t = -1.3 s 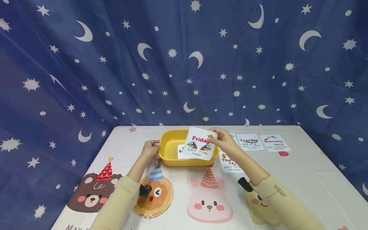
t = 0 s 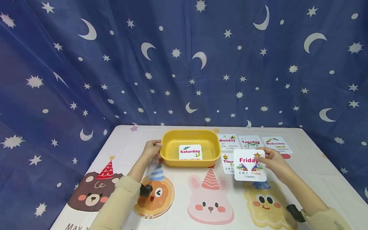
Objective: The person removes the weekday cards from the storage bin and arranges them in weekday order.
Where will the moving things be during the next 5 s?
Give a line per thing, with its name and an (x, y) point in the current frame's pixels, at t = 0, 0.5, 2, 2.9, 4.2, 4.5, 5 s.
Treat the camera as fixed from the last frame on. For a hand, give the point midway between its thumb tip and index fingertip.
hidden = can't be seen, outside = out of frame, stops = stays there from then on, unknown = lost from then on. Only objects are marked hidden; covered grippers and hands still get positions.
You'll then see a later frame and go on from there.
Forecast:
white Friday flashcard: (250, 165) (259, 165) stops
right hand: (252, 155) (261, 154) (267, 159) (265, 157) (266, 155) (262, 152) (247, 145)

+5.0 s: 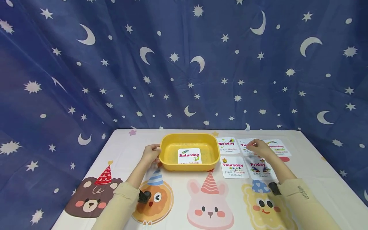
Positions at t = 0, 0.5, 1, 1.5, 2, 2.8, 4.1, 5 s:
right hand: (246, 147) (227, 139) (212, 134) (196, 134) (186, 137) (185, 145) (191, 151) (192, 148)

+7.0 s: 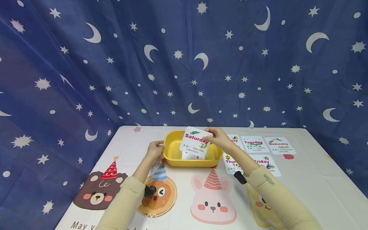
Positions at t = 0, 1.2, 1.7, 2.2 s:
white Saturday flashcard: (195, 142) (221, 155) (237, 160) (256, 167)
right hand: (202, 137) (225, 148) (241, 151) (258, 156)

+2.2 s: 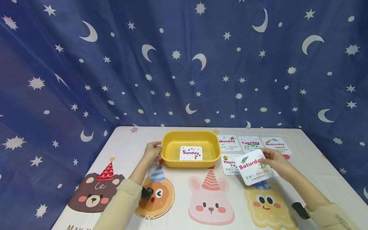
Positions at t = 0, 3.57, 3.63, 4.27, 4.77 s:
white Saturday flashcard: (254, 167) (290, 167) stops
right hand: (256, 157) (298, 155) (297, 153) (266, 139) (236, 133)

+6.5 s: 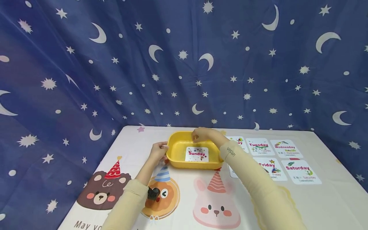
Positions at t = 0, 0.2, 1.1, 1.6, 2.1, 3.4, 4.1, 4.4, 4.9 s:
white Sunday flashcard: (197, 155) (197, 155) (197, 154) (195, 152) (197, 150) (205, 145) (223, 162) (232, 173) (242, 185)
right hand: (193, 142) (192, 143) (198, 153) (193, 145) (196, 141) (212, 141) (231, 162) (238, 172) (248, 180)

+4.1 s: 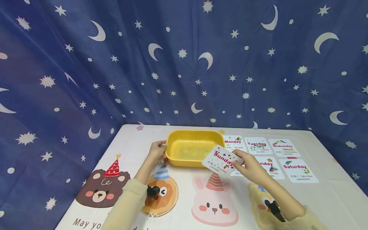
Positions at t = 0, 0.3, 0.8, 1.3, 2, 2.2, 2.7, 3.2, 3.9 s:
white Sunday flashcard: (222, 161) (230, 172) (241, 183) (249, 188) (246, 188) (245, 186) (247, 191) stops
right hand: (230, 161) (237, 170) (246, 179) (253, 184) (249, 181) (247, 178) (247, 183) stops

